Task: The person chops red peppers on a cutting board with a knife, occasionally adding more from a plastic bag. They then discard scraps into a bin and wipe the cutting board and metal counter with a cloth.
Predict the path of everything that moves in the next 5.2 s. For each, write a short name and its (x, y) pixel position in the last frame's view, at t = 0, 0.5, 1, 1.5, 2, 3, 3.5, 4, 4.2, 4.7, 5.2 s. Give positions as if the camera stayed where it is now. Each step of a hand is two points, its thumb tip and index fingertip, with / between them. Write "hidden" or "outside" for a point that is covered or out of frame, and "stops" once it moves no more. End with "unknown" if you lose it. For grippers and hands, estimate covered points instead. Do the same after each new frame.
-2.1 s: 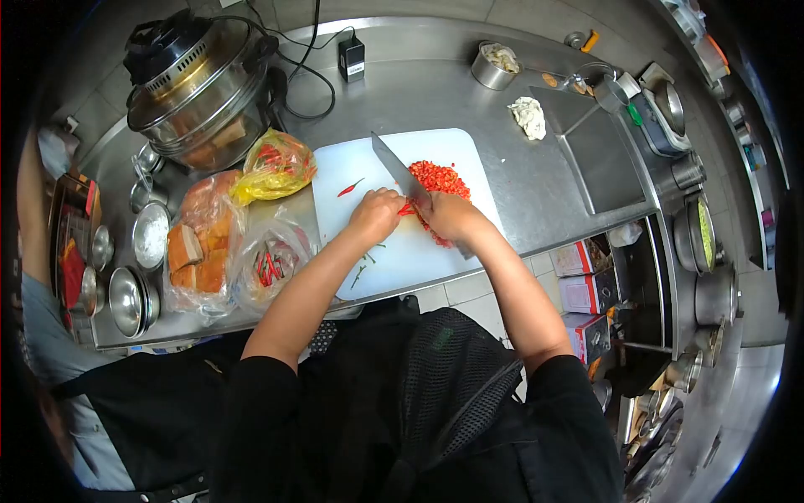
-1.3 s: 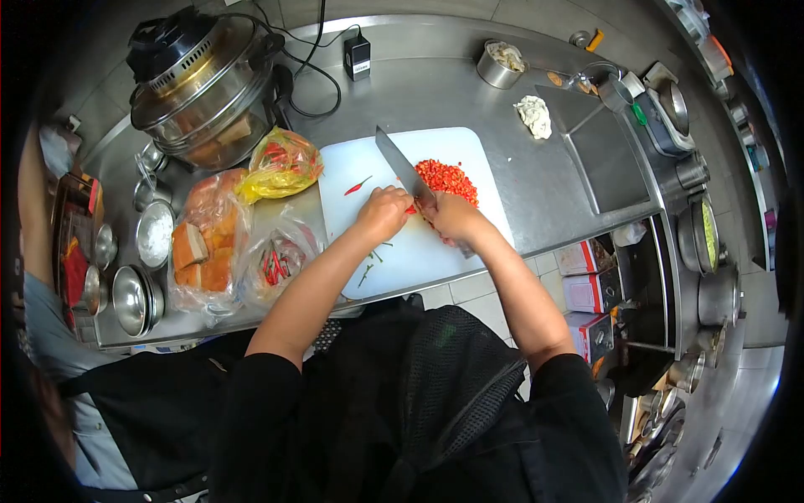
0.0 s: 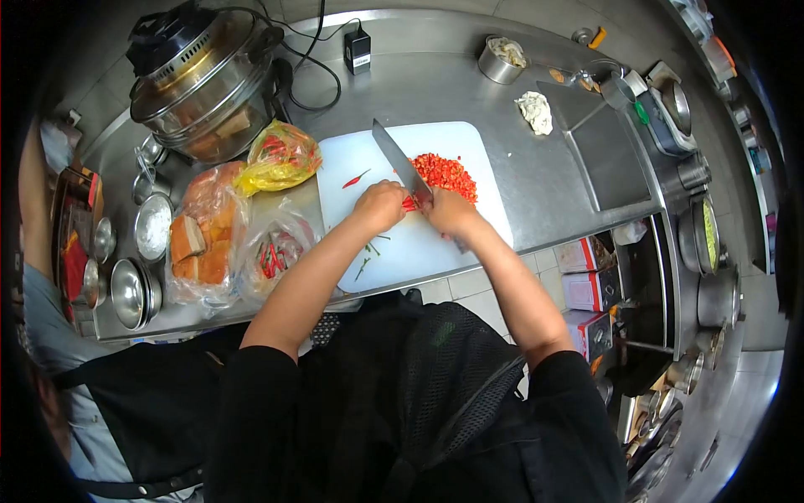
right hand: (426, 198)/(433, 209) (421, 203)/(426, 204) (422, 210)/(433, 219) (425, 209)/(432, 211) (432, 219)/(439, 212) (429, 221)/(435, 216) (436, 214)/(440, 211) (429, 215)/(432, 210) (431, 225)/(434, 221) (425, 216)/(429, 205) (434, 223)/(435, 217)

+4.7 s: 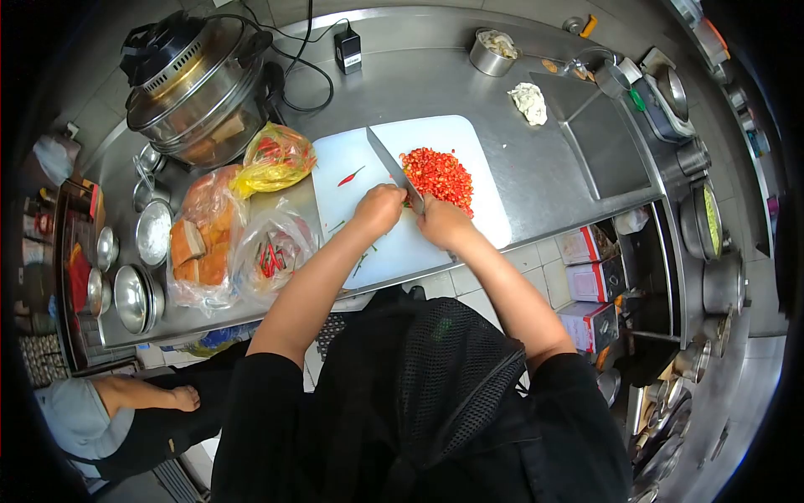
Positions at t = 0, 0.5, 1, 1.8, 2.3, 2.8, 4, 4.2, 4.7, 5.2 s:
large kitchen knife: (401, 179) (405, 178) (403, 176) (418, 183) (409, 185) (397, 173) (399, 177) stops
red chili pepper: (348, 179) (348, 179) (348, 179) (348, 178) (377, 189) (399, 198) (400, 198) (400, 198) (399, 202) hidden
left hand: (396, 204)/(396, 204) (399, 203)/(397, 204) (397, 203)/(395, 204) (349, 183)/(347, 181) (372, 200)/(369, 194) (390, 199)/(390, 201) stops
right hand: (420, 209)/(424, 198) (428, 216)/(430, 211) (425, 217)/(428, 209) (435, 219)/(438, 209) (433, 219)/(434, 212) (423, 211)/(425, 204) (423, 215)/(425, 208) (420, 210)/(422, 202) (417, 212)/(419, 205) (415, 219)/(416, 209)

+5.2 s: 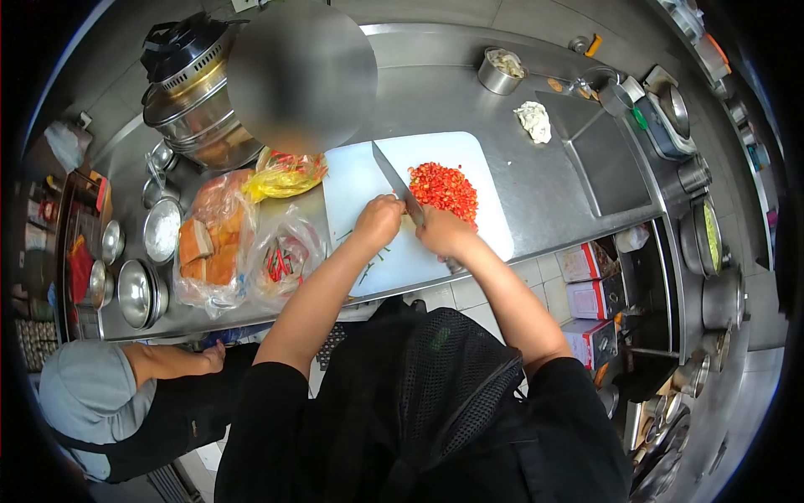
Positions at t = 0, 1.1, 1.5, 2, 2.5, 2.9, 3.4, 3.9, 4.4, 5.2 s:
bunch of red chili peppers: hidden hidden hidden hidden hidden hidden hidden (292, 268) (284, 263) (272, 254)
left hand: (397, 212)/(396, 214) (296, 294)/(286, 280) (279, 278)/(275, 261) (273, 254)/(272, 258) (301, 264)/(298, 278) (302, 247)/(301, 258) (282, 251)/(289, 248) (327, 260)/(325, 251) (307, 239)/(294, 234) (262, 242)/(259, 235)

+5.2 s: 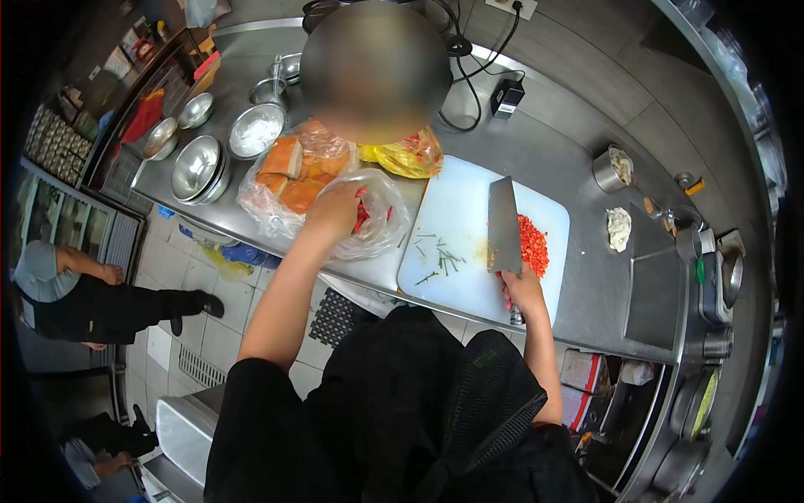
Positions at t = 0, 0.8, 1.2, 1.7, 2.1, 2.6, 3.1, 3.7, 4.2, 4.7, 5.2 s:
bunch of red chili peppers: (359, 214) (346, 230) (346, 214) (467, 204) (454, 215) (464, 221) (477, 223) (463, 228) (463, 237) stops
left hand: (358, 198)/(355, 190) (336, 232)/(345, 222) (333, 210)/(343, 200) (463, 202)/(472, 190) (447, 226)/(461, 196) (466, 227)/(464, 221) (475, 219)/(471, 216) (450, 235)/(450, 230) (461, 222)/(458, 219) (454, 223)/(455, 224) (455, 232)/(459, 230)

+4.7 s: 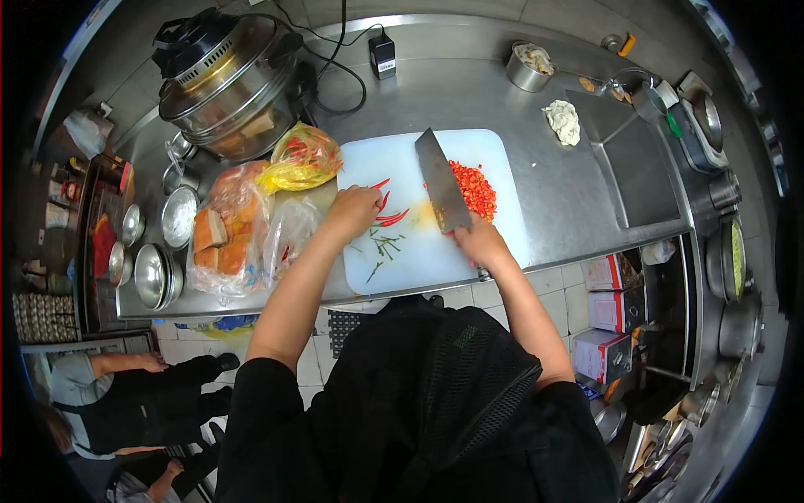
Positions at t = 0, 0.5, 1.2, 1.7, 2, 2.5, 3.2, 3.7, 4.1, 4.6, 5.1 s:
large kitchen knife: (445, 190) (444, 190) (444, 190) (442, 190) (434, 189) (428, 185) (423, 178) stops
bunch of red chili peppers: (388, 216) (390, 217) (391, 217) (397, 217) (415, 214) (423, 213) stops
left hand: (374, 207)/(376, 207) (379, 215)/(383, 210) (374, 224)/(377, 214) (389, 228)/(389, 215) (400, 216)/(405, 214) (408, 210)/(416, 211) (412, 210)/(421, 207) (413, 214)/(419, 209) (417, 220)/(419, 212) (413, 218)/(414, 211) (418, 214)/(419, 208)
right hand: (458, 229)/(460, 223) (457, 229)/(459, 225) (457, 230)/(460, 222) (457, 229)/(459, 223) (453, 224)/(455, 218) (441, 212)/(449, 216) (440, 215)/(444, 216) (440, 222)/(444, 222) (438, 223)/(442, 219) (437, 221)/(442, 217) (437, 215)/(440, 218)

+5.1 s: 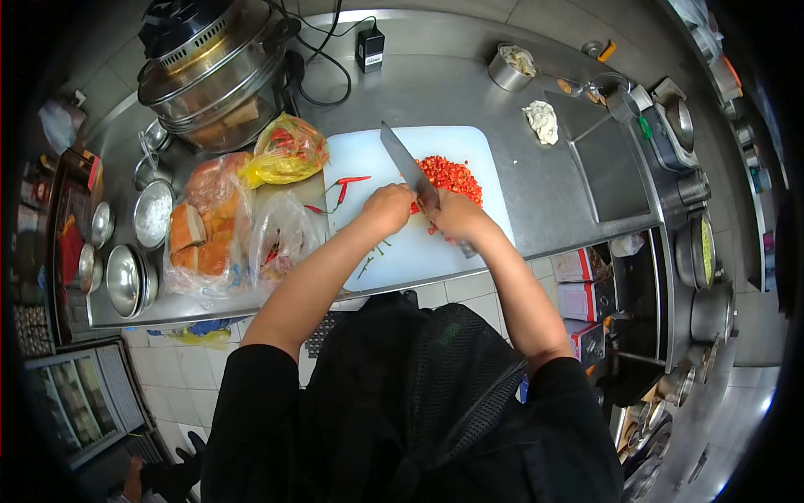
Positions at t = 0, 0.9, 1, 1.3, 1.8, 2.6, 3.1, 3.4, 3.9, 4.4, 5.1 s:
large kitchen knife: (415, 175) (413, 181) (412, 180) (410, 178) (412, 183) (408, 179) (410, 184) (408, 183) (415, 178) (434, 194) (432, 192)
red chili pepper: (353, 180) (353, 180) (353, 180) (353, 180) (353, 180) (353, 180) (353, 180) (353, 180) (353, 180) (355, 180) (387, 206)
left hand: (407, 209)/(408, 202) (407, 212)/(404, 207) (404, 211)/(404, 207) (400, 211)/(404, 209) (405, 207)/(404, 204) (395, 209)/(401, 209) (401, 206)/(399, 209) (402, 206)/(398, 208) (391, 208)/(392, 209) (348, 181)/(344, 176) (344, 199)/(336, 195)
right hand: (432, 209)/(433, 212) (434, 219)/(434, 213) (428, 220)/(431, 218) (429, 214)/(433, 215) (430, 225)/(433, 222) (428, 219)/(434, 213) (423, 226)/(428, 222) (422, 227)/(427, 219) (428, 219)/(431, 208) (449, 233)/(449, 226) (447, 232)/(451, 228)

